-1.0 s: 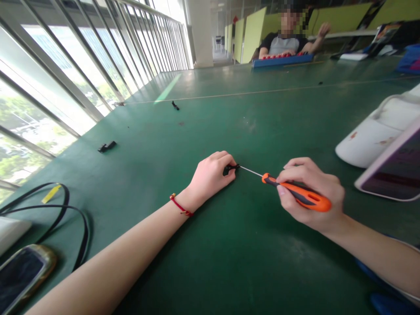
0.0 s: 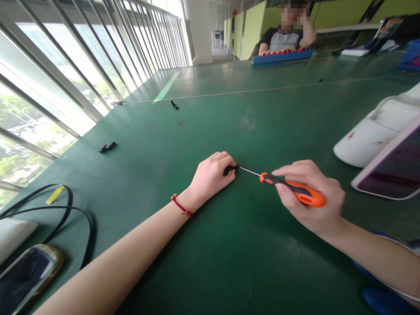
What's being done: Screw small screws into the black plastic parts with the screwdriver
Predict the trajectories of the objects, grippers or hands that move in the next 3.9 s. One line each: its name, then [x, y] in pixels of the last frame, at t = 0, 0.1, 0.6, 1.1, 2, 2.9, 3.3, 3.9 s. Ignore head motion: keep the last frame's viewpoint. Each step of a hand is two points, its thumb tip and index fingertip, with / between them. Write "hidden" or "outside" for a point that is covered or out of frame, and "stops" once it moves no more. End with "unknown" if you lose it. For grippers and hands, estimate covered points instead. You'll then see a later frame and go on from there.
orange and black screwdriver: [289, 186] [288, 178] [280, 195] [285, 183] [286, 189] [283, 192] [286, 188] [287, 189]
right hand: [275, 186]/[277, 175] [276, 188]/[287, 166] [264, 199]/[272, 171] [275, 189]/[283, 171] [273, 188]/[274, 172] [273, 192]/[276, 171] [273, 187]/[274, 175] [270, 190]/[274, 173]

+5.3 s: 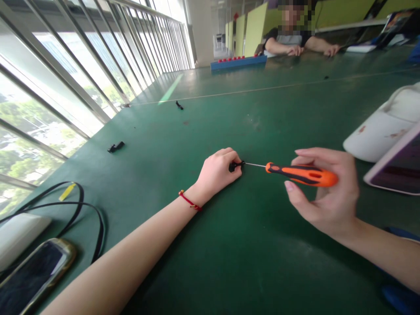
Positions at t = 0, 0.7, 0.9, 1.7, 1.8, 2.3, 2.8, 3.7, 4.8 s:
orange and black screwdriver: [295, 173] [295, 183] [293, 183] [295, 187] [296, 182] [287, 176] [268, 182] stops
left hand: [237, 169]/[240, 168] [237, 169]/[240, 168] [237, 168]/[240, 168] [238, 168]/[240, 168] [238, 168]/[240, 168] [238, 164]/[240, 160] [240, 163]/[240, 162] [237, 162]/[237, 163] [238, 158]/[237, 159]
right hand: [283, 185]/[294, 158] [279, 193]/[296, 158] [279, 188]/[282, 172] [279, 186]/[285, 165] [281, 184]/[284, 168] [273, 179]/[271, 171] [265, 192]/[256, 178] [266, 192]/[255, 179] [263, 190]/[254, 177]

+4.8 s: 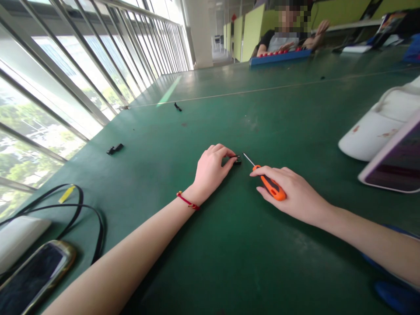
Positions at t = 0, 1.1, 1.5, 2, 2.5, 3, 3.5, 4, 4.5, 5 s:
orange and black screwdriver: [267, 180] [279, 169] [278, 172] [275, 174] [275, 175] [274, 176] [273, 176] [279, 174] [301, 181] [297, 184]
small black plastic part: [236, 161] [235, 161] [232, 167] [111, 157] [119, 167] [120, 165] [119, 164] [131, 157] [233, 164] [231, 166]
left hand: [235, 159]/[234, 159] [239, 164]/[238, 164] [237, 169]/[237, 170] [125, 157]/[117, 156] [114, 162]/[107, 160] [120, 166]/[113, 167] [123, 165]/[115, 168] [137, 161]/[131, 160] [236, 165]/[240, 164] [235, 169]/[240, 167]
right hand: [260, 189]/[251, 177] [265, 176]/[260, 168] [267, 178]/[260, 173] [266, 181]/[258, 177] [265, 182]/[258, 179] [265, 183]/[257, 179] [263, 183]/[257, 179] [264, 178]/[259, 175] [282, 178]/[286, 173] [278, 181]/[280, 181]

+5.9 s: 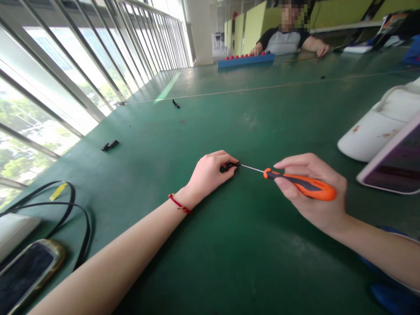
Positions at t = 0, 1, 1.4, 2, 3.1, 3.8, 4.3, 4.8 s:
orange and black screwdriver: [294, 181] [293, 179] [295, 182] [293, 171] [291, 173] [292, 172] [295, 185] [293, 185]
right hand: [273, 180]/[279, 169] [277, 185]/[293, 154] [277, 179]/[287, 156] [277, 183]/[293, 153] [277, 186]/[293, 154] [277, 183]/[288, 157] [274, 183]/[277, 166] [276, 183]/[275, 174]

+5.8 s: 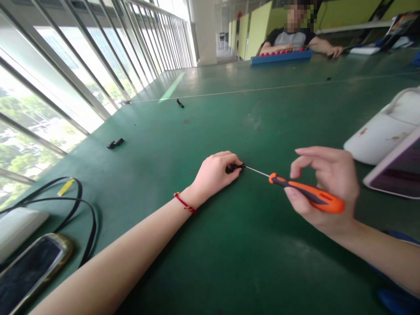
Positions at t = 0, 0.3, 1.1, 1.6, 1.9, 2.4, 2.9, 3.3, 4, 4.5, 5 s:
orange and black screwdriver: [301, 190] [299, 181] [297, 190] [298, 188] [301, 188] [301, 176] [302, 186] [302, 187] [303, 184] [301, 185] [300, 171]
right hand: [281, 189]/[293, 161] [282, 189]/[300, 157] [280, 190]/[287, 164] [280, 187]/[287, 163] [279, 184]/[285, 162] [282, 184]/[296, 159] [283, 187]/[300, 155] [282, 184]/[299, 156] [283, 185]/[300, 155] [283, 182]/[288, 167] [285, 180]/[299, 155]

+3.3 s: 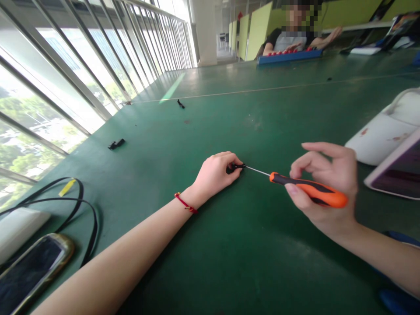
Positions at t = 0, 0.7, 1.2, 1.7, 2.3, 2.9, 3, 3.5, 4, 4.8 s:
orange and black screwdriver: [303, 187] [304, 184] [302, 186] [301, 172] [300, 180] [300, 183] [298, 181] [297, 185] [297, 175] [298, 196]
right hand: [283, 184]/[300, 157] [284, 186]/[301, 155] [284, 183]/[289, 167] [286, 181]/[300, 156] [288, 178]/[290, 169] [284, 179]/[286, 166] [285, 179]/[289, 167] [282, 184]/[295, 158] [285, 181]/[294, 160] [281, 194]/[281, 195]

